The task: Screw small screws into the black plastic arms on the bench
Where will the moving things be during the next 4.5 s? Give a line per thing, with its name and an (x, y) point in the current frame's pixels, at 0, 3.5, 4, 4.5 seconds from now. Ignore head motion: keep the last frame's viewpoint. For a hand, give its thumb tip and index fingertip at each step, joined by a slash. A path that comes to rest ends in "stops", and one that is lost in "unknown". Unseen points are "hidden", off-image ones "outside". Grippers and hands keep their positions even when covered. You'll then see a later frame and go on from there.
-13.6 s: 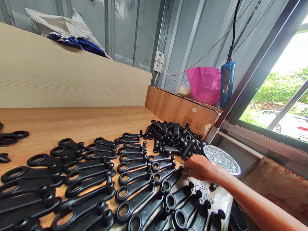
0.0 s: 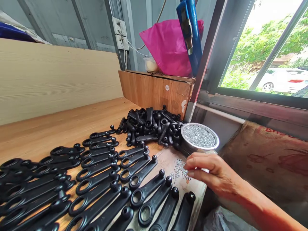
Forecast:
right hand: (188, 173)/(187, 179) (196, 175)/(188, 175) (192, 160)/(188, 164) (180, 163)/(174, 170)

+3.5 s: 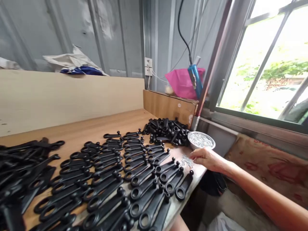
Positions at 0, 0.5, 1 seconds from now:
right hand: (195, 161)/(190, 162) (195, 157)/(192, 160) (186, 157)/(181, 161)

